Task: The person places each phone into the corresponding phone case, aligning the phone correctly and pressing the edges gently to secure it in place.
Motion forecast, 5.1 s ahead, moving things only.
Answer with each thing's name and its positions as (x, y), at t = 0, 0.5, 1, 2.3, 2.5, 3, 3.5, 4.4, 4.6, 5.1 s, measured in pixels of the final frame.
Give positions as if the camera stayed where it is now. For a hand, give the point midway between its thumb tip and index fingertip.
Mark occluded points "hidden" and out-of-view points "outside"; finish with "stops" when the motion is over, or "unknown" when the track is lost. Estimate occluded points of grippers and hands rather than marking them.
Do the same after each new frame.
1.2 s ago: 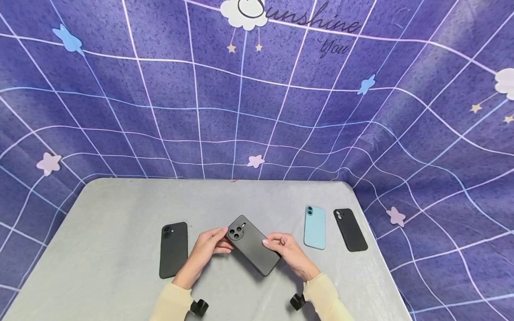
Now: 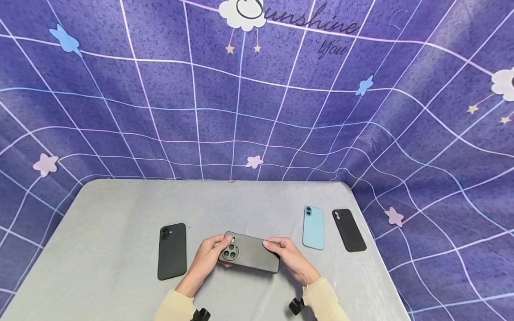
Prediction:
right hand: (256, 245) (262, 238) (264, 238) (263, 239) (263, 240) (264, 241) stops

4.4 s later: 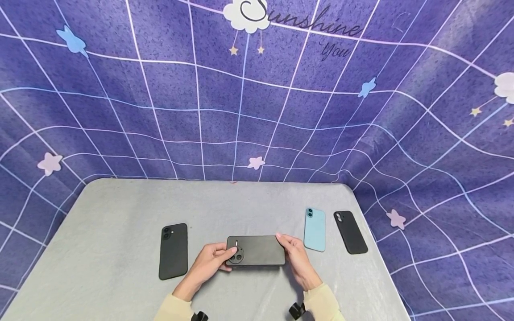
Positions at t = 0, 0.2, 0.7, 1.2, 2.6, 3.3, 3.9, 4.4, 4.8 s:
phone in dark gray case with round camera module: (255, 251) (255, 250) (255, 249) (253, 245) (253, 241) stops

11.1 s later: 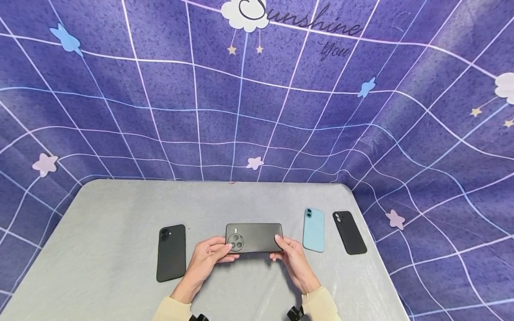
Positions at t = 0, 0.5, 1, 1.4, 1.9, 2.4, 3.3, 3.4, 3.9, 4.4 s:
phone in dark gray case with round camera module: (254, 238) (251, 243) (250, 243) (250, 244) (249, 246) (248, 248) (246, 246) (245, 245) stops
left hand: (226, 245) (228, 244) (225, 241) (222, 241) (221, 241) (221, 241) (218, 239) stops
right hand: (266, 239) (263, 242) (263, 243) (263, 246) (265, 244) (266, 246) (264, 245) (264, 248) stops

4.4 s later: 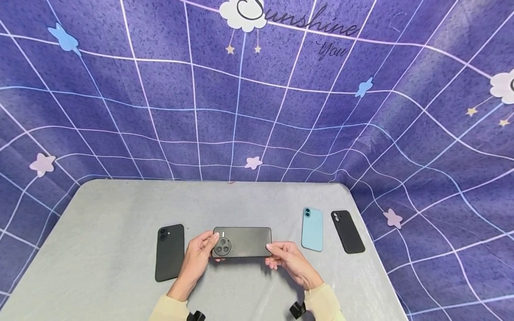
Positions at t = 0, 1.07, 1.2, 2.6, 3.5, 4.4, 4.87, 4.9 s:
phone in dark gray case with round camera module: (243, 242) (242, 241) (242, 241) (244, 244) (247, 255) (249, 256) (249, 252) (249, 251)
left hand: (215, 235) (215, 236) (215, 236) (216, 239) (220, 243) stops

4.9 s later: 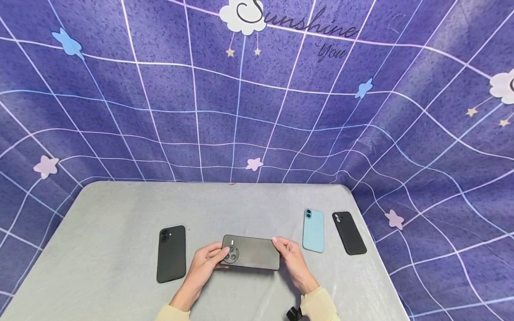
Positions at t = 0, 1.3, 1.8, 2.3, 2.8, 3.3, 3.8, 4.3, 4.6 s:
phone in dark gray case with round camera module: (251, 252) (243, 251) (239, 245) (239, 240) stops
left hand: (224, 247) (222, 229) (226, 217) (231, 214) (239, 216) (238, 217) (238, 218) (247, 224) (273, 230)
right hand: (264, 244) (271, 250) (284, 252) (294, 253) (297, 254) (299, 254) (299, 253) (312, 248) (325, 239)

